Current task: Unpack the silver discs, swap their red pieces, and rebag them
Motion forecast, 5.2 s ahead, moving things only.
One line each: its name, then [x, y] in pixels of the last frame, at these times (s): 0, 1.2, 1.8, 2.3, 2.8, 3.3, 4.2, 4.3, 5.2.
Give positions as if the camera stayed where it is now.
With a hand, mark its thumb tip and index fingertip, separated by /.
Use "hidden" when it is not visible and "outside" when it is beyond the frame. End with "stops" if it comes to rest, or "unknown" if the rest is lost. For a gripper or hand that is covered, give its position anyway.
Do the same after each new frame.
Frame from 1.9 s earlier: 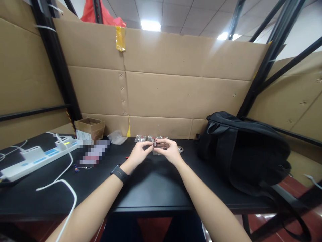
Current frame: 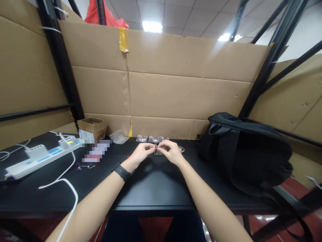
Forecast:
silver disc: [156, 149] [168, 159] [164, 160] stops
silver disc: [182, 149] [182, 149] [182, 149] [181, 149] [175, 141] [155, 145] stops
small red piece: hidden hidden hidden [146, 151] [151, 147] [153, 146] stops
left hand: [157, 149]/[157, 149] [143, 152]/[141, 153] [144, 146]/[143, 149] [147, 151]/[147, 150] [152, 149]/[151, 148] [156, 147]/[154, 148] [155, 147]/[156, 147] stops
right hand: [158, 149]/[158, 149] [167, 157]/[168, 158] [180, 149]/[177, 144] [180, 153]/[179, 148] [173, 146]/[173, 138] [156, 153]/[156, 141] [155, 153]/[157, 142] [154, 153]/[157, 142] [158, 146]/[156, 145]

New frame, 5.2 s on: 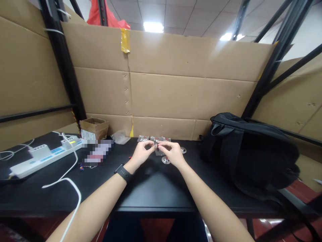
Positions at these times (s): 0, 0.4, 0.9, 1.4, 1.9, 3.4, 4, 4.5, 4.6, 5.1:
silver disc: [166, 160] [166, 160] [166, 160] [166, 160] [166, 160] [160, 146] [161, 149] [156, 155] [157, 162] [161, 165]
silver disc: [156, 145] [157, 145] [159, 148] [160, 155] [157, 161] [156, 144] [158, 150] hidden hidden hidden
small red piece: [154, 145] [154, 147] [158, 149] [159, 153] [159, 157] [155, 146] hidden hidden hidden hidden
left hand: [158, 146]/[157, 147] [156, 148]/[157, 148] [158, 147]/[160, 143] [159, 155]/[161, 156] [160, 157]/[159, 158] [157, 147]/[156, 148] [158, 148]/[157, 149] [156, 147]/[157, 148] [157, 148]/[157, 150] [153, 150]/[152, 151]
right hand: [159, 147]/[158, 146] [160, 148]/[158, 149] [160, 151]/[160, 152] [161, 153]/[161, 154] [167, 153]/[165, 153] [162, 145]/[162, 145] [159, 148]/[161, 148] [159, 154]/[160, 149] [159, 155]/[158, 150] [166, 172]/[160, 160]

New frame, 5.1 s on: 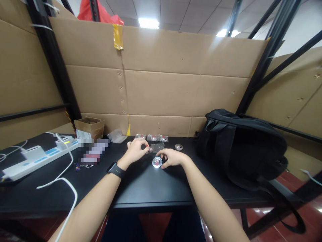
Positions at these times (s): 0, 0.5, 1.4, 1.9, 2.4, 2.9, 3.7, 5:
silver disc: [157, 162] [157, 154] [155, 143] [155, 141] [169, 141] [170, 152] [165, 153] [163, 147]
small clear plastic bag: [157, 147] hidden hidden hidden [160, 148] [161, 149] [159, 149] [164, 153]
left hand: [149, 147]/[149, 149] [152, 149]/[151, 151] [153, 142]/[154, 143] [154, 147]/[154, 141] [165, 158]/[168, 151] [164, 161]/[168, 157] [162, 161]/[167, 158] [158, 159]/[163, 153]
right hand: [163, 169]/[156, 157] [158, 160]/[155, 151] [155, 152]/[157, 140] [158, 146]/[158, 135] [170, 145]/[169, 138] [169, 157]/[170, 152] [170, 156]/[167, 154] [165, 150]/[164, 146]

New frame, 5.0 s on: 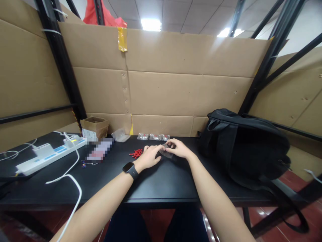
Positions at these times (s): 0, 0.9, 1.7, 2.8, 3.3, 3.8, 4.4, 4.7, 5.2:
small clear plastic bag: [166, 153] [162, 148] [163, 152] [164, 146] [177, 137] [174, 137] stops
silver disc: [181, 147] [181, 147] [181, 147] [181, 147] [181, 147] [179, 146] [180, 146] [179, 144] [157, 141]
left hand: [161, 158]/[165, 152] [156, 150]/[157, 143] [161, 153]/[160, 154] [156, 147]/[157, 139] [142, 140]/[144, 137] [145, 150]/[144, 149] [148, 147]/[148, 149] [153, 147]/[152, 146] [156, 144]/[155, 143]
right hand: [168, 150]/[166, 145] [168, 150]/[169, 152] [168, 155]/[166, 153] [167, 145]/[170, 142] [177, 136]/[179, 135] [178, 143]/[178, 139] [180, 149]/[178, 143] [180, 146]/[177, 140] [159, 147]/[158, 138]

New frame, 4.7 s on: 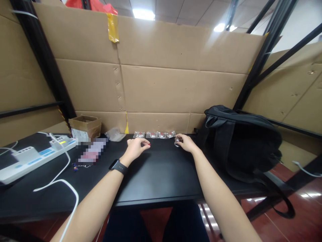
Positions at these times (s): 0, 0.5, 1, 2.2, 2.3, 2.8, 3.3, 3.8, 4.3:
silver disc: [177, 142] [155, 140] [153, 142] [155, 145] [155, 145] [155, 147] [160, 145] stops
small red piece: [148, 143] [152, 141] [151, 142] [154, 145] [155, 145] [158, 144] stops
left hand: [151, 145]/[150, 145] [153, 142]/[153, 142] [152, 144]/[152, 144] [154, 146]/[154, 146] [154, 146]/[154, 146] [156, 151]/[155, 147] [138, 143]/[140, 142] [139, 149]/[138, 150] [140, 141]/[140, 143]
right hand: [177, 144]/[174, 137] [157, 145]/[156, 136] [154, 149]/[154, 139] [156, 145]/[154, 146] [156, 145]/[155, 147] [157, 148]/[157, 149] [162, 142]/[161, 143] [168, 139]/[165, 137] [177, 146]/[177, 137]

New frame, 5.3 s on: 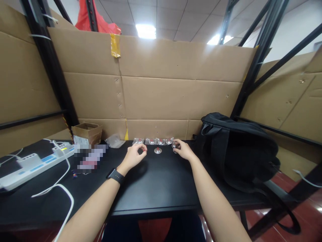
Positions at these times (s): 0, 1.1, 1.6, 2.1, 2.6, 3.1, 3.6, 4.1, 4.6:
silver disc: hidden [151, 148] [151, 148] [152, 149] [154, 153] [151, 157] [150, 155] [149, 154] [148, 149]
left hand: [146, 151]/[146, 151] [151, 149]/[152, 149] [151, 149]/[152, 149] [150, 147]/[151, 146] [156, 158]/[157, 158] [152, 155]/[153, 157] [149, 152]/[149, 154] [148, 151]/[148, 153] [147, 147]/[147, 148]

